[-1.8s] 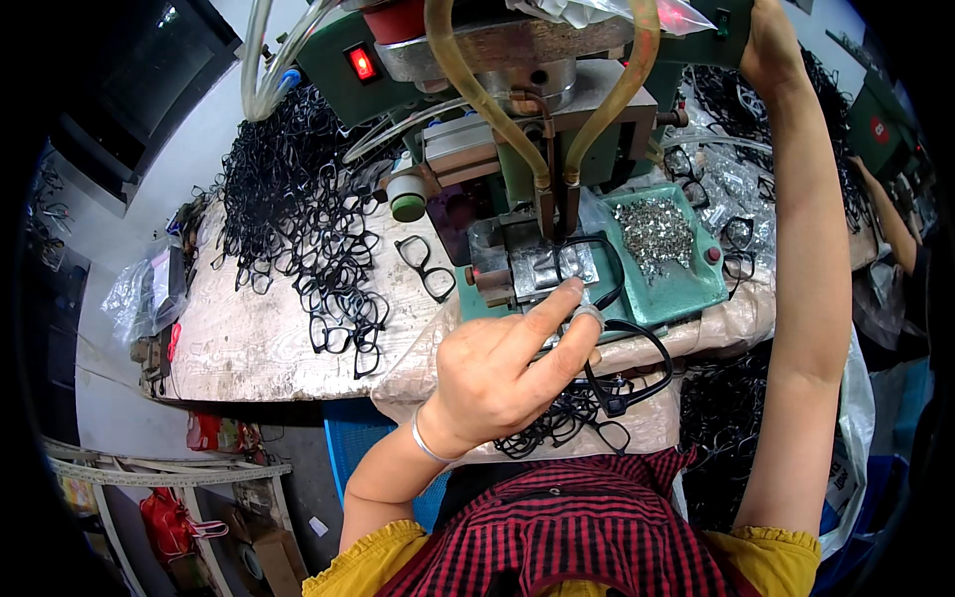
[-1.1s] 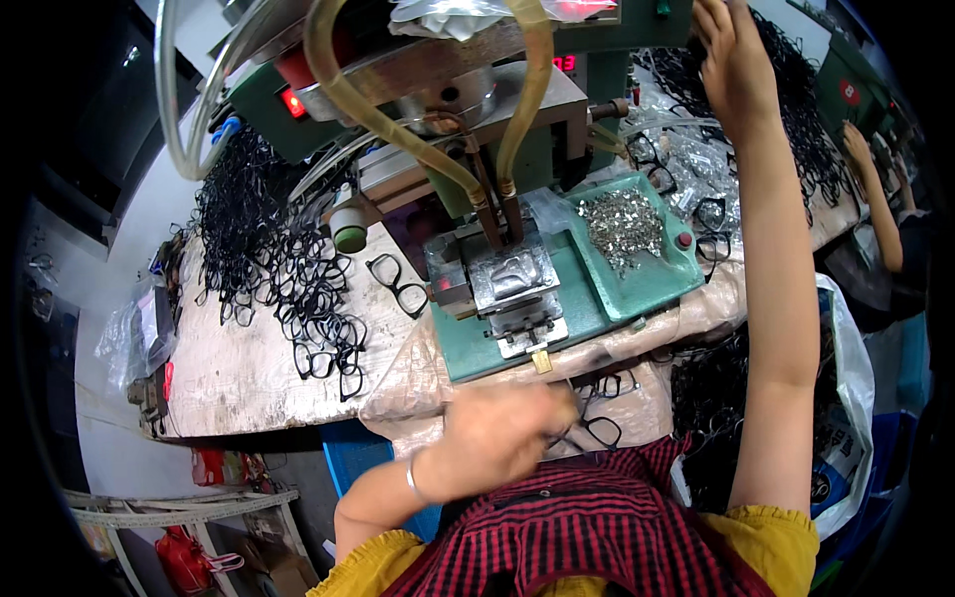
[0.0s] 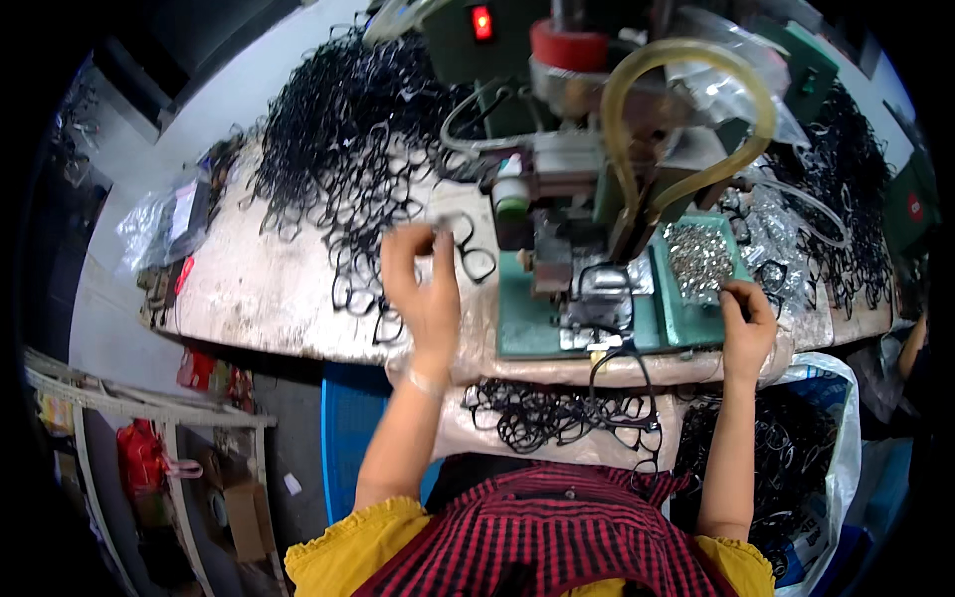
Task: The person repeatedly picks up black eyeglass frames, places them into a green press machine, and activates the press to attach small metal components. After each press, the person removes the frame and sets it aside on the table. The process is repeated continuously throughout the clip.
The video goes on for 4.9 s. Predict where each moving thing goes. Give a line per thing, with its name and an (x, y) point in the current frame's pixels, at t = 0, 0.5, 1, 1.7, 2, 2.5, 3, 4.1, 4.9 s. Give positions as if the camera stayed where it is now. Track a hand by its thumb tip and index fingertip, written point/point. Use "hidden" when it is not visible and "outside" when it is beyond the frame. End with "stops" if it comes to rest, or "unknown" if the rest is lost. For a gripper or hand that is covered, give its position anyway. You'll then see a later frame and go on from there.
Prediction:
black eyeglass frame: hidden (325, 247) (420, 239) (467, 162) (432, 226) (465, 174) (616, 344) stops
black eyeglass frame: hidden hidden hidden hidden hidden hidden hidden (376, 249) (407, 249)
left hand: (465, 249)/(456, 235) (309, 221)/(315, 221) (418, 225)/(412, 224) (454, 186)/(460, 167) (435, 236)/(447, 209) (459, 196)/(465, 175) (603, 367)/(620, 357) (359, 222)/(357, 230) (402, 247)/(409, 226)
right hand: (723, 289)/(722, 281) (717, 300)/(718, 290) (675, 286)/(682, 259) (619, 253)/(643, 204) (611, 259)/(646, 203) (615, 256)/(660, 201) (727, 279)/(747, 252) (699, 273)/(701, 261) (629, 256)/(658, 208)

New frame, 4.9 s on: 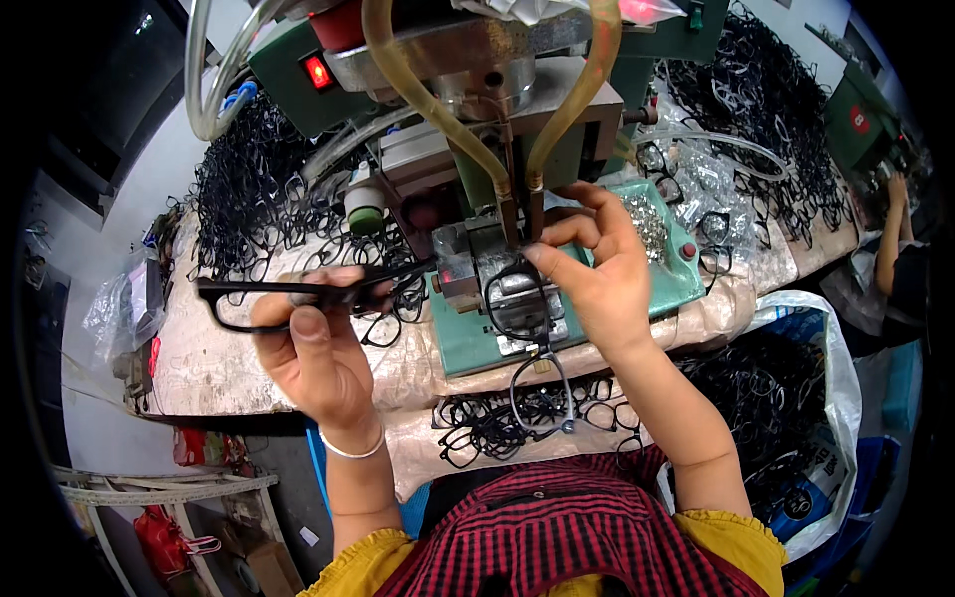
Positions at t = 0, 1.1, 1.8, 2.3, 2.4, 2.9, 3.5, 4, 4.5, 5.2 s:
black eyeglass frame: (310, 298) (527, 349) (527, 349) (527, 349) (527, 349) hidden hidden hidden hidden hidden
black eyeglass frame: hidden hidden hidden (320, 297) (315, 311) (538, 335) (534, 347) (534, 347) (534, 347) hidden
black eyeglass frame: hidden hidden hidden hidden hidden hidden hidden (358, 279) (338, 290) (539, 343)
left hand: (308, 297)/(309, 276) (304, 279)/(286, 269) (366, 273)/(342, 266) (331, 309)/(332, 293) (321, 311)/(316, 284) (536, 368)/(547, 351) (388, 272)/(396, 256) (342, 261)/(339, 264) (329, 286)/(336, 289) (536, 369)/(543, 352)
right hand: (539, 250)/(561, 193) (638, 226)/(639, 221) (670, 274)/(670, 261) (542, 248)/(561, 196) (533, 250)/(549, 196) (664, 259)/(673, 230) (633, 226)/(634, 220) (663, 263)/(662, 253) (544, 246)/(560, 198) (649, 235)/(666, 187)

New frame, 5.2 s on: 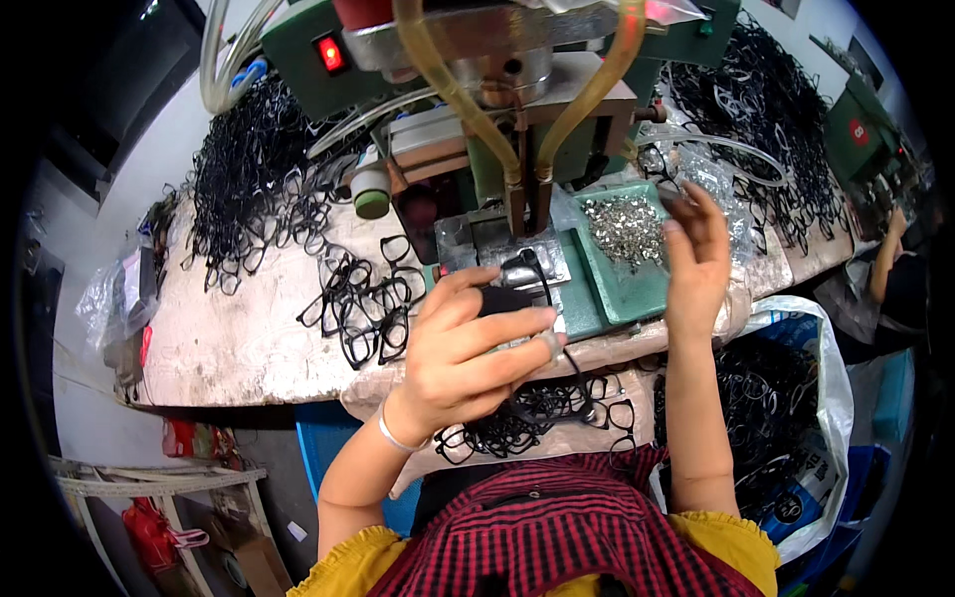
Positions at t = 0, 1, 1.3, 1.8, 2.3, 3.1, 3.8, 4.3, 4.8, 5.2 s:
black eyeglass frame: hidden hidden (323, 286) (297, 293) (318, 196) (543, 343) (534, 340) (534, 340) (534, 340) hidden
black eyeglass frame: hidden hidden hidden hidden hidden hidden hidden hidden (334, 282) (302, 249)
left hand: (537, 364)/(545, 346) (436, 259)/(415, 248) (341, 281)/(324, 269) (286, 285)/(298, 295) (342, 211)/(346, 178) (539, 357)/(548, 338) (335, 280)/(334, 269) (334, 299)/(341, 286) (338, 296)/(342, 275) (318, 274)/(322, 264)
right hand: (650, 235)/(668, 189) (642, 246)/(641, 235) (688, 294)/(690, 283) (549, 244)/(570, 201) (530, 245)/(550, 193) (636, 274)/(645, 252) (644, 235)/(644, 226) (661, 279)/(660, 268) (543, 244)/(560, 192) (585, 284)/(586, 234)

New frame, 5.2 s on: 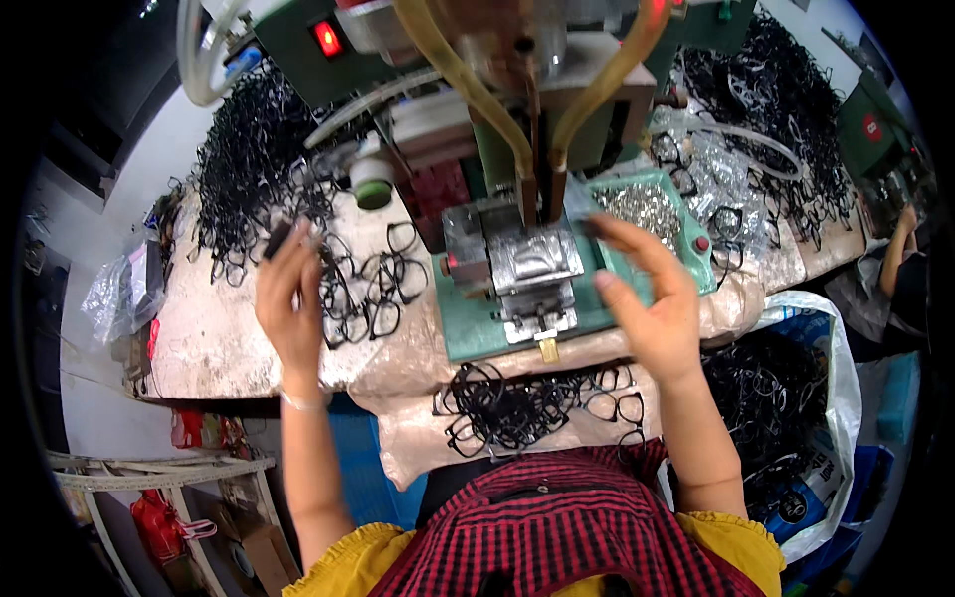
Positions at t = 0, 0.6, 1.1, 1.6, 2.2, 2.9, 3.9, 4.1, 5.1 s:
black eyeglass frame: (306, 239) (552, 336) (548, 337) (548, 337) (548, 337) hidden hidden hidden hidden
black eyeglass frame: hidden hidden hidden (368, 287) (331, 291) (556, 333) (569, 324) (569, 324) hidden
black eyeglass frame: (406, 260) (406, 260) (406, 260) (406, 260) (406, 260) (406, 260) (406, 260) (409, 252) (365, 297)
left hand: (323, 265)/(327, 254) (561, 349)/(559, 324) outside (364, 289)/(360, 279) (335, 300)/(335, 290) (546, 354)/(559, 337) (381, 247)/(383, 236) (404, 268)/(409, 253) (422, 282)/(427, 267)
right hand: (601, 277)/(602, 224) (657, 271)/(659, 261) (664, 248)/(665, 243) (653, 244)/(652, 234) (561, 235)/(583, 186) (676, 252)/(678, 229) (636, 240)/(637, 228) (658, 271)/(658, 260) (556, 274)/(576, 192)

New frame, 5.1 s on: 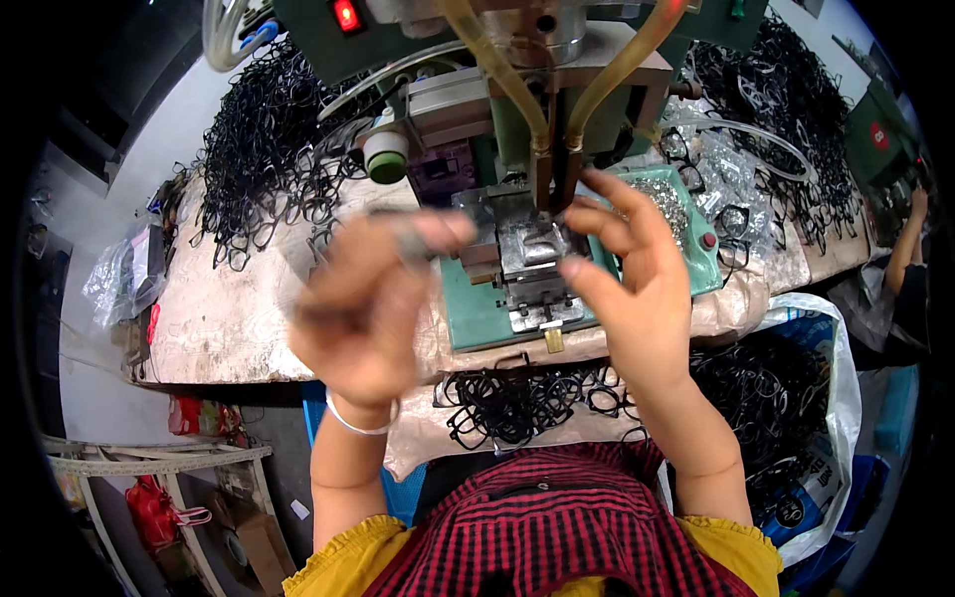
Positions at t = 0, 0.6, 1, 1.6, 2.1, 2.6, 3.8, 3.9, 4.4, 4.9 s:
black eyeglass frame: (366, 276) (558, 327) (556, 324) (556, 324) (556, 324) hidden hidden hidden hidden hidden
black eyeglass frame: hidden hidden hidden (348, 249) (366, 260) (547, 323) (559, 324) (559, 324) (559, 324) hidden
black eyeglass frame: hidden (361, 297) (389, 286) (387, 258) (387, 258) (387, 258) (369, 216) hidden hidden hidden
black eyeglass frame: hidden hidden hidden hidden hidden hidden hidden hidden (352, 226) (294, 154)
left hand: (425, 263)/(432, 247) (537, 351)/(554, 333) (403, 291)/(391, 283) (337, 246)/(335, 253) (358, 267)/(365, 248) (540, 345)/(552, 332) (349, 217)/(352, 193) (327, 211)/(320, 195) (357, 224)/(357, 219) (323, 177)/(326, 136)
right hand: (562, 262)/(584, 180) (645, 226)/(657, 217) (667, 220)/(664, 208) (685, 273)/(680, 263) (570, 224)/(595, 175) (622, 214)/(639, 157) (675, 230)/(676, 220) (670, 230)/(670, 218) (577, 214)/(591, 174) (561, 224)/(576, 166)

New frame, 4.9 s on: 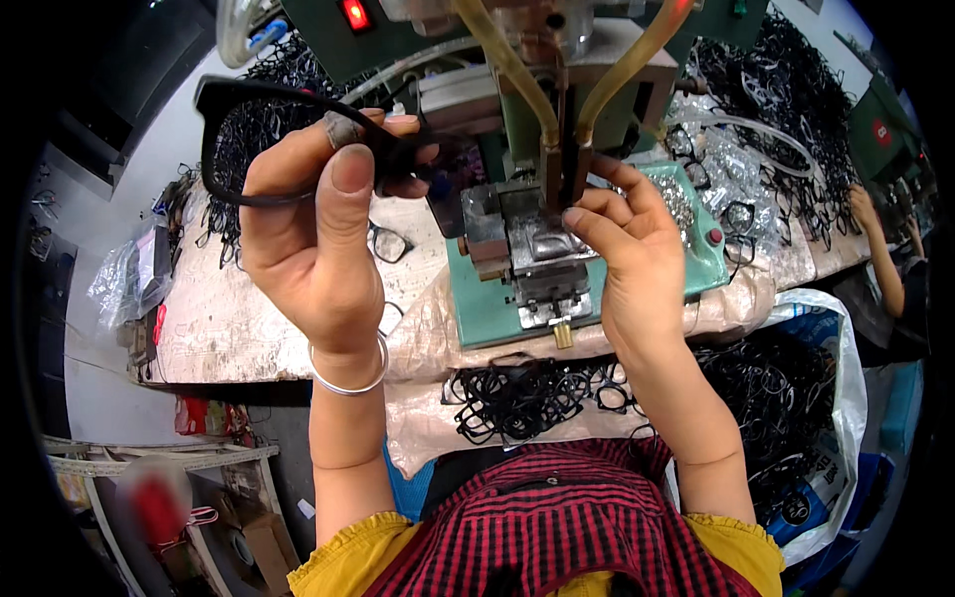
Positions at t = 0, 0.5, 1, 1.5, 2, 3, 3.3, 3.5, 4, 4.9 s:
black eyeglass frame: (313, 146) (571, 305) (567, 317) (567, 317) (567, 317) hidden hidden hidden hidden hidden
black eyeglass frame: (364, 291) (364, 291) (370, 302) (375, 309) (374, 282) (571, 315) (560, 322) stops
black eyeglass frame: (329, 325) (329, 325) (329, 325) (329, 325) (329, 325) (329, 325) (329, 325) (329, 325) (299, 241) (319, 253)
left hand: (343, 168)/(346, 129) (557, 335)/(578, 318) (384, 317)/(381, 297) (377, 289)/(364, 295) (360, 249)/(356, 249) (567, 337)/(576, 319) (561, 350)/(563, 332) (348, 299)/(322, 283) (303, 246)/(304, 252) (292, 251)/(340, 251)
right hand: (571, 219)/(585, 162) (702, 241)/(714, 212) (670, 223)/(671, 217) (654, 213)/(656, 203) (611, 210)/(611, 191) (702, 226)/(709, 200) (660, 261)/(667, 256) (674, 261)/(683, 258) (670, 225)/(670, 216) (574, 223)/(591, 173)

